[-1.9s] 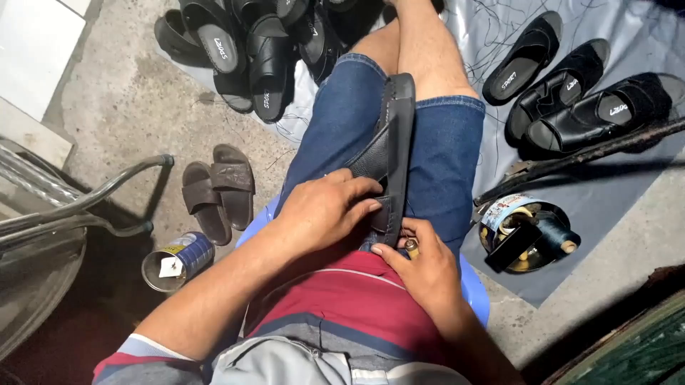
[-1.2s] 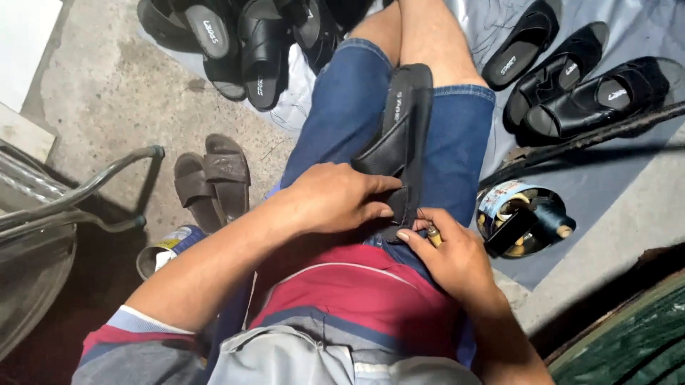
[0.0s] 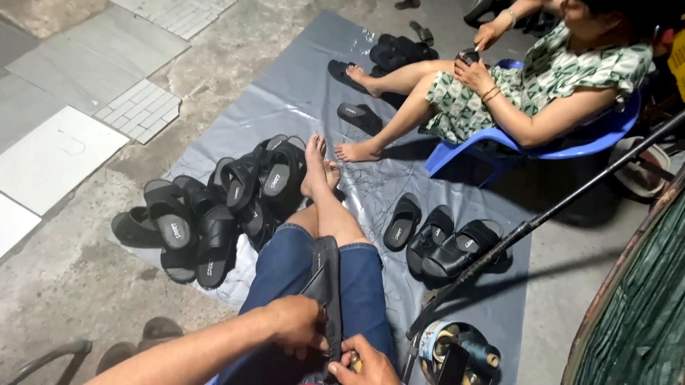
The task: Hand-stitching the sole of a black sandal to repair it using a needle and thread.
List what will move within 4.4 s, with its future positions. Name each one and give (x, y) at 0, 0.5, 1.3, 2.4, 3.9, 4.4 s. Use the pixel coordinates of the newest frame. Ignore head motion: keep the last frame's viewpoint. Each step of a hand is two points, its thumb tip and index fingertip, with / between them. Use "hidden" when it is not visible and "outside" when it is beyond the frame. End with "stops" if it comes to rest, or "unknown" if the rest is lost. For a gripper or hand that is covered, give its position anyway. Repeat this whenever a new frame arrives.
black cross-strap sandal: (324, 297) (323, 297) (324, 297) (325, 296) (336, 295) (337, 287)
wooden-handled stitching awl: (354, 363) (353, 361) (353, 360) (354, 359) (363, 353) (366, 351)
left hand: (326, 348)/(314, 344) (327, 342)/(315, 345) (325, 339)/(312, 341) (320, 347)/(316, 352) (343, 322)/(334, 326) (342, 308)/(330, 314)
right hand: (332, 366)/(344, 356) (331, 366)/(341, 355) (331, 365)/(340, 354) (332, 366)/(340, 355) (340, 358)/(349, 349) (355, 349)/(349, 346)

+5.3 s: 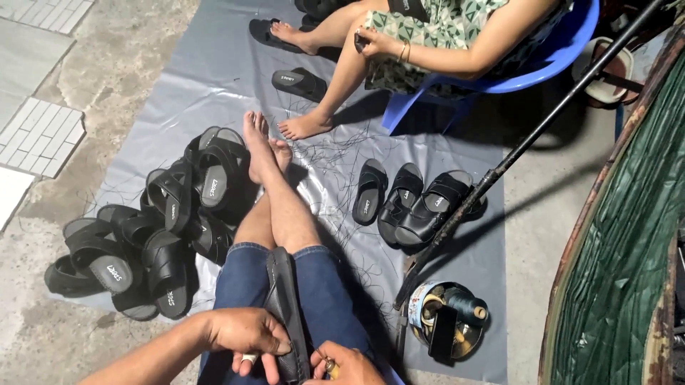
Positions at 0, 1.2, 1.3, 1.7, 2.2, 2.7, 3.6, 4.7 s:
left hand: (289, 350)/(277, 357) (276, 359)/(274, 367) (277, 358)/(273, 363) (279, 356)/(282, 352) (279, 350)/(277, 353) (275, 344)/(272, 350) (278, 347)/(282, 332) outside

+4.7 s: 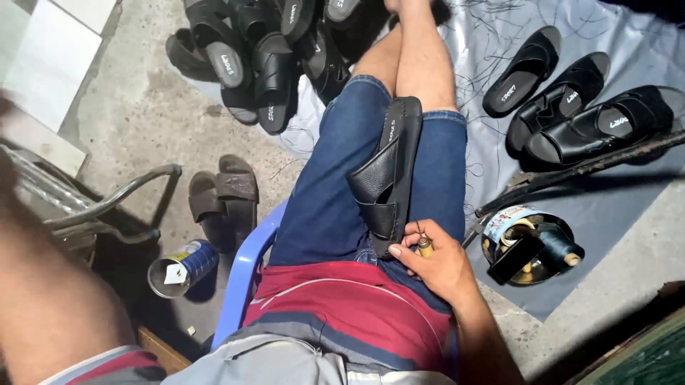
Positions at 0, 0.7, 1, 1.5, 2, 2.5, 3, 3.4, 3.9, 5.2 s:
black cross-strap sandal: (390, 174) (393, 181) (393, 181) (394, 180) (400, 184) stops
left hand: (29, 113)/(38, 85) (380, 237)/(378, 208) (376, 247)/(374, 220) (376, 235)/(374, 218) (384, 220)/(376, 223) (384, 218)/(377, 222) (384, 219)/(377, 222) (385, 219)/(378, 222) (386, 220)/(380, 223) (385, 224)/(391, 220)
right hand: (394, 248)/(402, 237) (426, 240)/(415, 212) (419, 250)/(407, 227) (419, 245)/(407, 229) (424, 247)/(411, 233) (425, 244)/(408, 231) (428, 245)/(407, 231) (429, 245)/(407, 231) (429, 246)/(407, 231) (404, 244)/(410, 235)

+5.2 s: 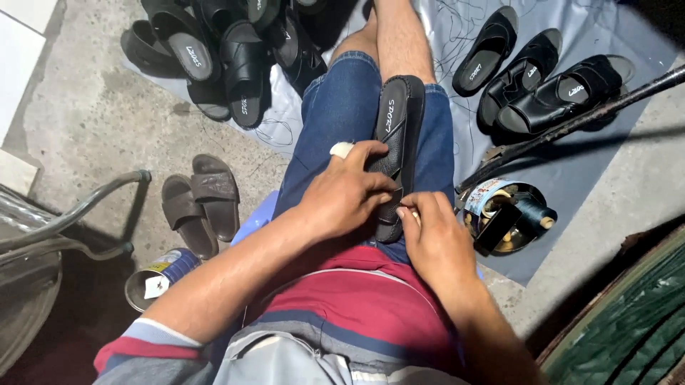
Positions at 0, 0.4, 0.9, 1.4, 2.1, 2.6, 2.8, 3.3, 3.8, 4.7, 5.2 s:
black cross-strap sandal: (397, 155) (394, 158) (391, 156) (399, 155) (398, 156) (394, 158) (390, 157) (388, 149) (390, 150) (386, 155) (384, 159)
wooden-handled stitching awl: (414, 215) (417, 221) (412, 218) (413, 223) (418, 223) (419, 231) (445, 219) (441, 214) (430, 215) stops
left hand: (385, 193)/(389, 189) (384, 211)/(381, 192) (362, 196)/(367, 186) (386, 204)/(389, 198) (385, 189)/(388, 174) (372, 194)/(403, 186) (374, 190)/(402, 182) (410, 219)/(410, 178) (404, 209)/(409, 196) (379, 231)/(382, 229) (344, 205)/(343, 197)
right hand: (403, 213)/(407, 204) (407, 221)/(406, 205) (404, 216)/(408, 201) (404, 217)/(410, 200) (402, 215)/(410, 200) (411, 225)/(404, 206) (454, 237)/(440, 205) (449, 229)/(441, 188) (405, 216)/(404, 217) (632, 183)/(638, 174) (416, 210)/(413, 198)

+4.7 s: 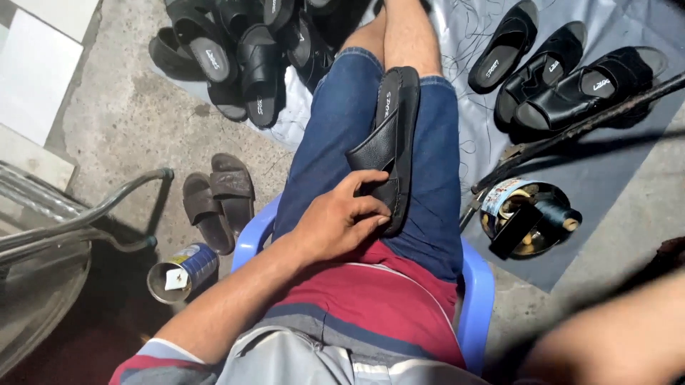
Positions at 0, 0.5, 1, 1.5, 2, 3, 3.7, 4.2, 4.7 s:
wooden-handled stitching awl: (434, 209) (436, 210) (429, 188) (437, 192) (458, 230) (413, 191) stops
left hand: (380, 223)/(384, 222) (346, 198)/(346, 191) (342, 133)/(352, 128) (369, 164)/(379, 155) (240, 147)/(228, 166) (389, 211)/(367, 180) (392, 211)/(388, 166) (391, 206)/(387, 167) (399, 204)/(393, 167)
right hand: (648, 174)/(653, 164) (420, 205)/(417, 192) (412, 188)/(412, 184) (410, 188)/(410, 183) (437, 233)/(429, 230) (425, 194)/(401, 184) (428, 191)/(404, 182) (427, 191)/(407, 184) (423, 196)/(408, 188)

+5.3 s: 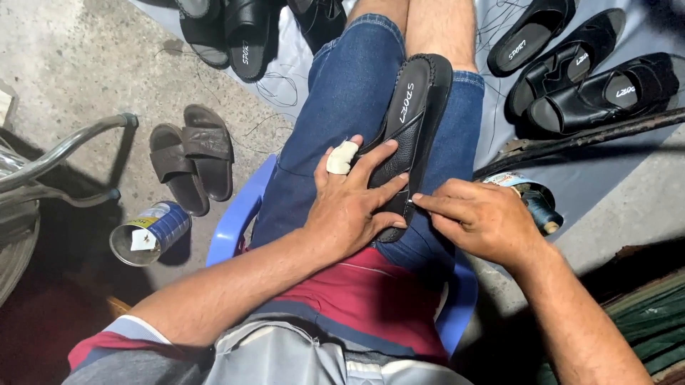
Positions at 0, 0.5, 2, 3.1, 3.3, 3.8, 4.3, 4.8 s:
black cross-strap sandal: (409, 145) (408, 152) (445, 258) (398, 170) (398, 171) (414, 172) (409, 172) (410, 176)
wooden-handled stitching awl: (424, 206) hidden hidden (417, 239) (413, 235) (422, 244) (426, 256) (426, 252)
left hand: (406, 224)/(405, 180) (399, 233)/(399, 189) (363, 305)/(395, 306) (358, 214)/(366, 179) (360, 239)/(363, 191) (391, 254)/(398, 221) (354, 240)/(367, 232) (403, 250)/(409, 242)
right hand: (430, 211)/(416, 202) (421, 225)/(415, 211) (437, 293)/(441, 299) (417, 255)/(415, 234) (415, 247)/(411, 227) (417, 252)/(418, 238) (412, 249)/(418, 233) (411, 244)/(419, 225)

